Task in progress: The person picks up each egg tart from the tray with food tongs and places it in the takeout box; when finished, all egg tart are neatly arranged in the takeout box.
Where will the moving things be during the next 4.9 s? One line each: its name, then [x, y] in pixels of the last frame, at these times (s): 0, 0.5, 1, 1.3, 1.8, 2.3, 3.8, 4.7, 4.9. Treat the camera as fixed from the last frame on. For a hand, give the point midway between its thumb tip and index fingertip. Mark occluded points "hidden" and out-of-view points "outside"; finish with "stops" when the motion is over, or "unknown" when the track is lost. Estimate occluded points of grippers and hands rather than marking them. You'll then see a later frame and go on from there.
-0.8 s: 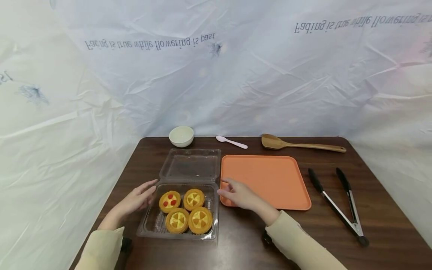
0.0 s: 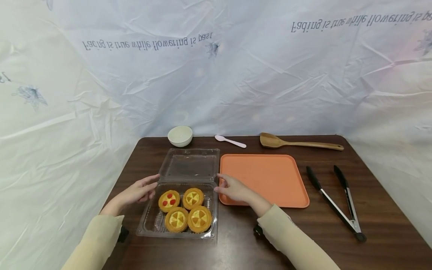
clear plastic takeout box: [184, 200] [183, 197] [182, 196] [179, 203] [179, 207] stops
left hand: [158, 182] [157, 181] [155, 182] [155, 185] [152, 185] [149, 193] [138, 232] [137, 236] [138, 240]
right hand: [216, 182] [216, 182] [216, 182] [216, 186] [217, 190] [216, 194] [218, 227] [217, 239] [218, 240]

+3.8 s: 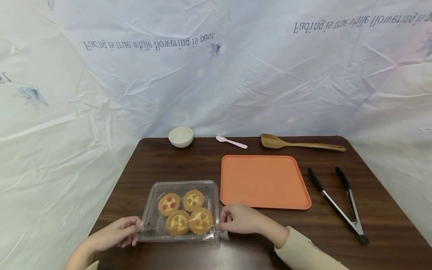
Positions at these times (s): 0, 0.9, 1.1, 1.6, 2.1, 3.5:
right hand: [220, 229] [219, 241] [219, 241] [217, 244] [217, 245] unknown

